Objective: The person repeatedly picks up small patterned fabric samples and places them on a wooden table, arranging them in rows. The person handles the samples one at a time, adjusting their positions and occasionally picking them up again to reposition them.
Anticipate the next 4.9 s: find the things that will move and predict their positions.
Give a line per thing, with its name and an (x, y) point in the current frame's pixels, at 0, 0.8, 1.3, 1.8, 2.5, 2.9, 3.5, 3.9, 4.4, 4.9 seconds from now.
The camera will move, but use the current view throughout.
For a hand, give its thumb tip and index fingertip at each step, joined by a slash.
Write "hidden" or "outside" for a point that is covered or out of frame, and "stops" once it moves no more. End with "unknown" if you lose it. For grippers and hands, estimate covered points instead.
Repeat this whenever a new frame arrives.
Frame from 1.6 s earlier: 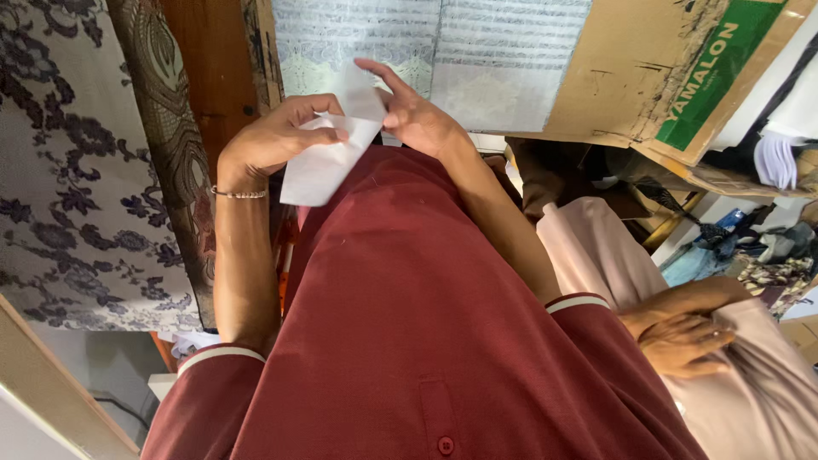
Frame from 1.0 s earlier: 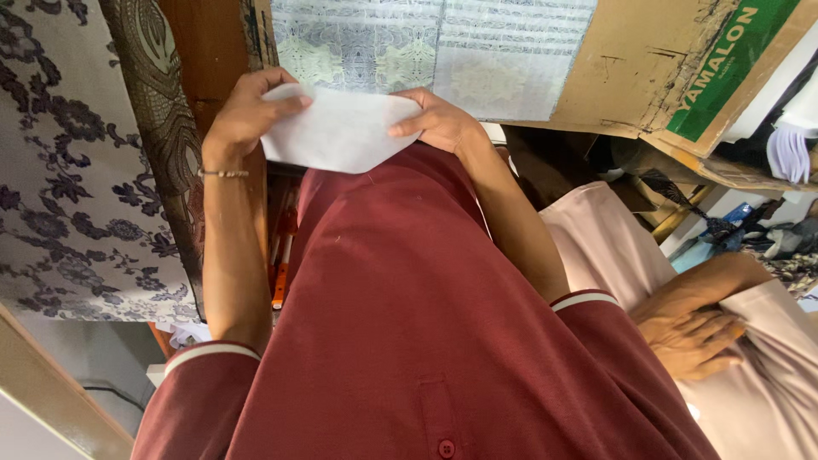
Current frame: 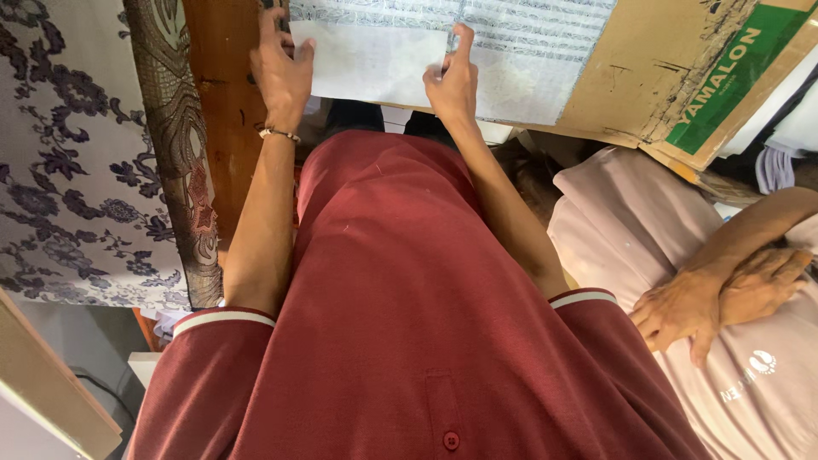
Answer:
left hand: (310, 41)/(285, 12) (303, 33)/(273, 14) (299, 38)/(275, 17) (306, 37)/(271, 7) (272, 61)/(239, 36) (227, 35)/(204, 25) (198, 6)/(197, 9) outside outside outside
right hand: (436, 67)/(456, 28) (437, 60)/(457, 24) (443, 58)/(458, 26) (448, 60)/(459, 43) outside outside outside outside outside outside

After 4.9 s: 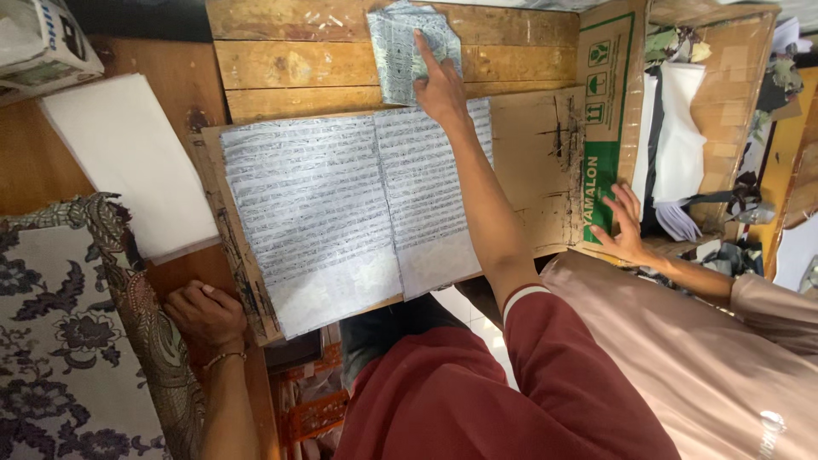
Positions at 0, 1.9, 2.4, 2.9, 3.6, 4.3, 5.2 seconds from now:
blue patterned fabric piece: hidden hidden hidden hidden (523, 25) (372, 75) (434, 232)
stack of blue patterned fabric pieces: (409, 54) hidden hidden (333, 111) (333, 111) (333, 111) hidden
left hand: (206, 287)/(203, 287) (188, 290)/(187, 285) (195, 288)/(191, 286) (195, 287)/(191, 284) (205, 281)/(201, 283) (434, 141)/(435, 127) (494, 242)/(490, 235)

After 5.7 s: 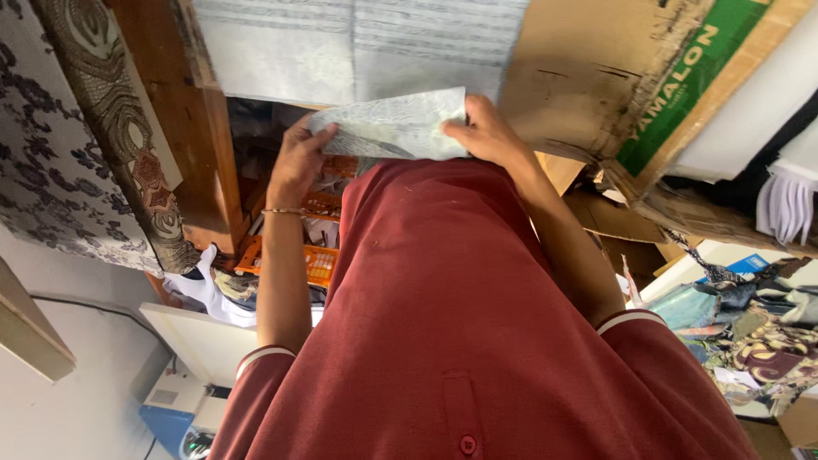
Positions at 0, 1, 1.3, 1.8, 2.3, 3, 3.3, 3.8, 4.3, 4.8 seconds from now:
blue patterned fabric piece: (394, 125) (336, 46) (336, 45) (319, 43) (317, 55) (317, 55) (317, 55) (317, 55) hidden hidden
white interfacing sheet: hidden hidden hidden hidden hidden outside outside (265, 158) (309, 81) (330, 66)
left hand: (335, 128)/(338, 119) (235, 5)/(224, 9) (231, 2)/(218, 7) outside unknown
right hand: (443, 125)/(445, 118) (350, 51)/(356, 22) (352, 48)/(356, 22) (355, 51)/(358, 17) (453, 160)/(467, 155) (480, 125)/(488, 125) (480, 112)/(487, 103) (325, 131)/(285, 84) (375, 91)/(375, 83) (388, 76)/(396, 75)

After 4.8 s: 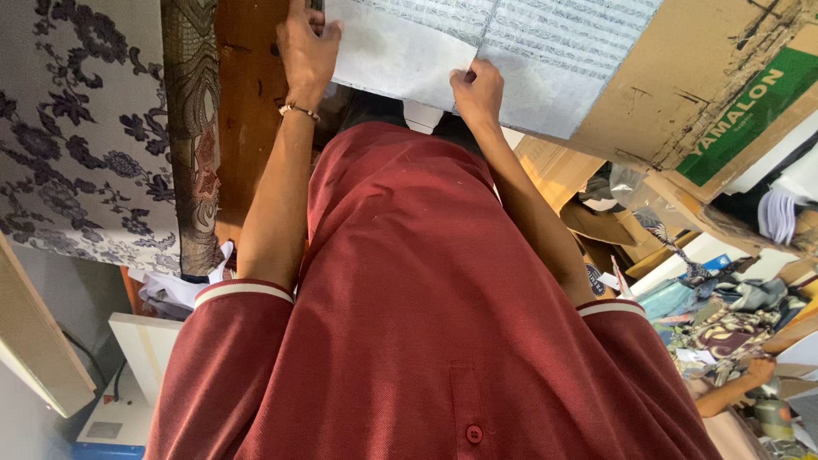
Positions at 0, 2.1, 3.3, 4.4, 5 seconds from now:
white interfacing sheet: (403, 57) (367, 52) stops
blue patterned fabric piece: hidden hidden (687, 35) outside outside
left hand: (336, 24)/(317, 2) (463, 105)/(446, 89) outside outside outside
right hand: (455, 73)/(461, 73) outside (758, 80)/(780, 72) (724, 43)/(747, 34) (751, 39)/(792, 25)

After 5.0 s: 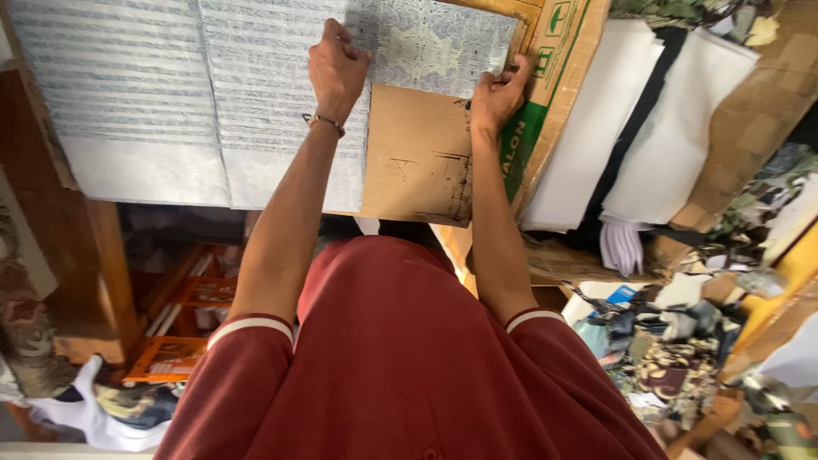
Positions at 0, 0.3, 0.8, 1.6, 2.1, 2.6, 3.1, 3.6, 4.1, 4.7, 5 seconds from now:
blue patterned fabric piece: (432, 46) (434, 35) (441, 36) (431, 27) (431, 27) (431, 27) (431, 27) (431, 27) hidden hidden hidden
white interfacing sheet: hidden hidden hidden hidden hidden outside (359, 185) (369, 102) (425, 35) (437, 33) (444, 27)
left hand: (368, 52)/(348, 39) (367, 45)/(348, 38) (358, 51)/(345, 35) outside outside outside (299, 253)/(340, 239) (352, 90)/(327, 64) (381, 9)/outside (386, 2)/outside outside
right hand: (489, 70)/(513, 52) (480, 62)/(524, 45) (495, 70)/(520, 43) (354, 162)/(370, 143) (313, 156)/(322, 147) (249, 143)/(248, 113) (356, 240)/(346, 220) (453, 139)/(451, 120) (492, 64)/(507, 46) (500, 59)/(530, 33) (500, 55)/(530, 32)

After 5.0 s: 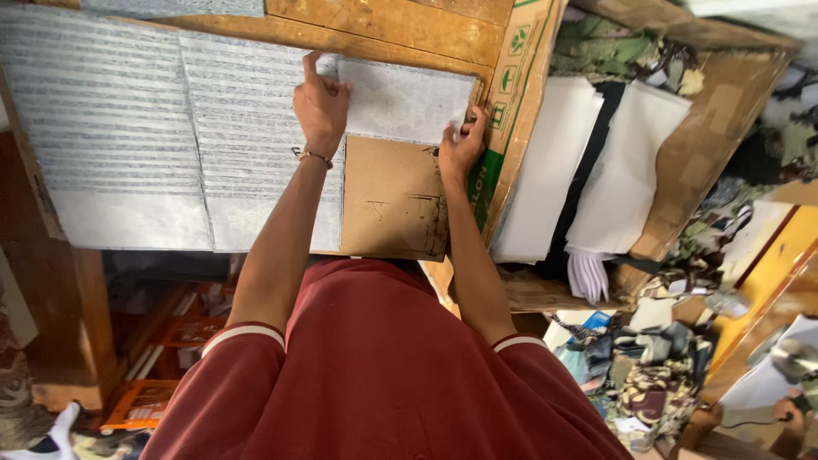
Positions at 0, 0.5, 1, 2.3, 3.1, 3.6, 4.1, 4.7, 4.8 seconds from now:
blue patterned fabric piece: hidden hidden outside outside (190, 7) (398, 191) (394, 174) (412, 126) (416, 126)
left hand: (347, 88)/(320, 53) (290, 89)/(247, 59) (81, 177)/(59, 171) outside (194, 12)/(189, 13) (393, 232)/(407, 225) (348, 154)/(347, 156) (357, 111)/(351, 113) (357, 112)/(351, 114)
right hand: (449, 127)/(472, 109) (413, 119)/(432, 95) (73, 22)/outside outside (195, 62)/(191, 54) (399, 176)/(407, 143) (436, 178)/(437, 164) (462, 121)/(476, 109) (462, 123)/(477, 110)

